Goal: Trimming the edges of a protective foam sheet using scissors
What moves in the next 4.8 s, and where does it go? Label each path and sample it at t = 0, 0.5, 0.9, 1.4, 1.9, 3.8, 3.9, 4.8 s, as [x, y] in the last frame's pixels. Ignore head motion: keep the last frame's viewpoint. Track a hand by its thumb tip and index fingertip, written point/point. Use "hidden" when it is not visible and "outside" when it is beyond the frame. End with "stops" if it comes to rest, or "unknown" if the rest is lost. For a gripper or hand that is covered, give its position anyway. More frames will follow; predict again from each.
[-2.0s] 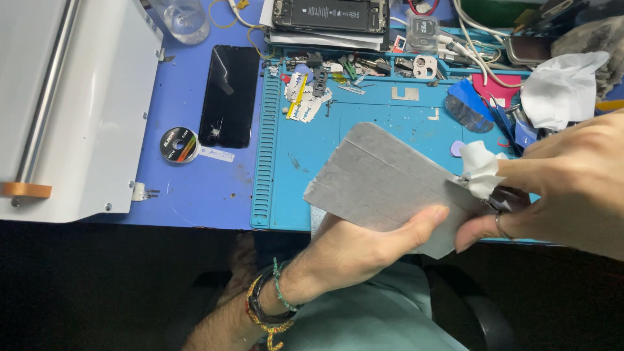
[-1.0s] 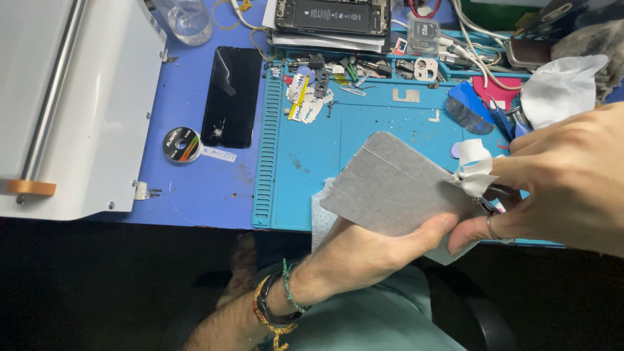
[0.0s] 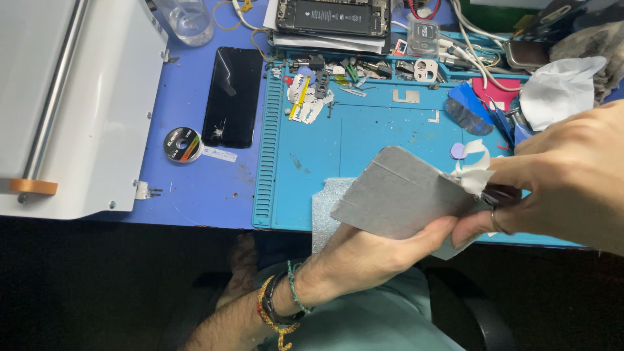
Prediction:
grey protective foam sheet: [409, 199] [407, 201] [410, 206] [418, 210] [418, 207] [422, 212] [422, 211] [430, 217]
left hand: [451, 223]/[421, 235] [453, 223]/[439, 231] [453, 226]/[428, 232] [456, 234]/[423, 245] [447, 234]/[436, 238] [483, 241]/[465, 217] [472, 242]/[480, 190] [479, 240]/[494, 205]
right hand: [453, 244]/[492, 195] [446, 257]/[504, 198] [450, 259]/[514, 202] [449, 263]/[509, 200] [460, 257]/[522, 199] [444, 260]/[503, 201] [444, 260]/[510, 203] [446, 262]/[522, 199]

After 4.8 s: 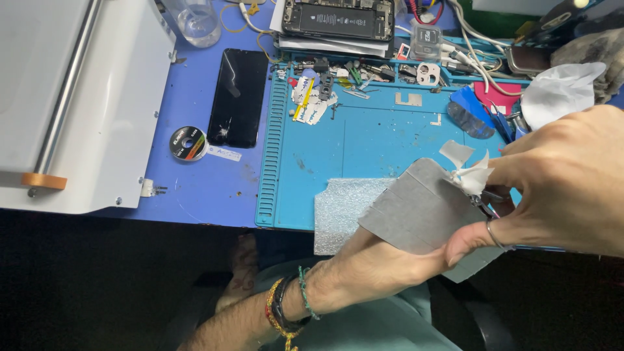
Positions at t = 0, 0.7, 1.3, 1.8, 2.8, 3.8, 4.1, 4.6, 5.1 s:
grey protective foam sheet: [433, 216] [433, 220] [433, 221] [439, 228] [443, 235] [401, 190] [417, 197] [439, 214] [442, 264]
small metal scissors: [485, 205] [482, 198] [483, 204] [482, 203] [484, 203] [550, 181] [549, 172] [573, 160] [533, 163]
white trimmed-off scraps: [470, 172] [466, 169] [469, 171] [469, 171] [474, 166] [555, 125] [552, 157] [568, 148] [526, 138]
left hand: [482, 239]/[496, 206] [476, 245]/[475, 229] [484, 236]/[486, 219] [480, 257]/[484, 216] [485, 263]/[488, 232] [438, 209]/[423, 190] [466, 244]/[447, 190] [282, 230]/[268, 191] [434, 302]/[442, 229]
right hand: [448, 263]/[523, 201] [451, 238]/[523, 199] [448, 264]/[526, 205] [440, 251]/[521, 201] [442, 252]/[500, 207] [498, 206]/[498, 205] [486, 198]/[496, 203] [512, 189]/[510, 187] [483, 213]/[474, 200]

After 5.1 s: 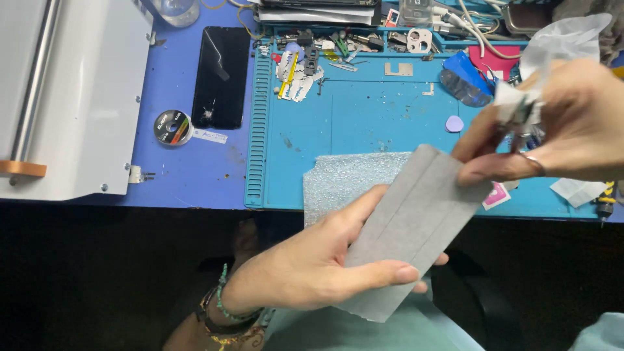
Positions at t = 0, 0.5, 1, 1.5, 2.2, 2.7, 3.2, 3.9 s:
grey protective foam sheet: [414, 232] [364, 172] [372, 186] [381, 185] [397, 165] stops
small metal scissors: [522, 127] [463, 151] [448, 152] [448, 155] [438, 186] [456, 244] [456, 265] [505, 180]
white trimmed-off scraps: [515, 100] [467, 123] [449, 120] [444, 134] [420, 170] [431, 199] [453, 253] [392, 220]
left hand: [408, 271]/[423, 199] [351, 165]/[333, 120] [301, 197]/[271, 142] [367, 242]/[363, 158] [449, 216]/[435, 134] [445, 249]/[452, 229] [422, 260]/[438, 253] [383, 226]/[378, 213]
right hand: [471, 183]/[462, 171] [424, 183]/[415, 173] [412, 173]/[413, 170] [420, 177]/[423, 160] [439, 208]/[473, 185] [444, 281]/[465, 251] [436, 289]/[471, 252] [475, 223]/[512, 152]

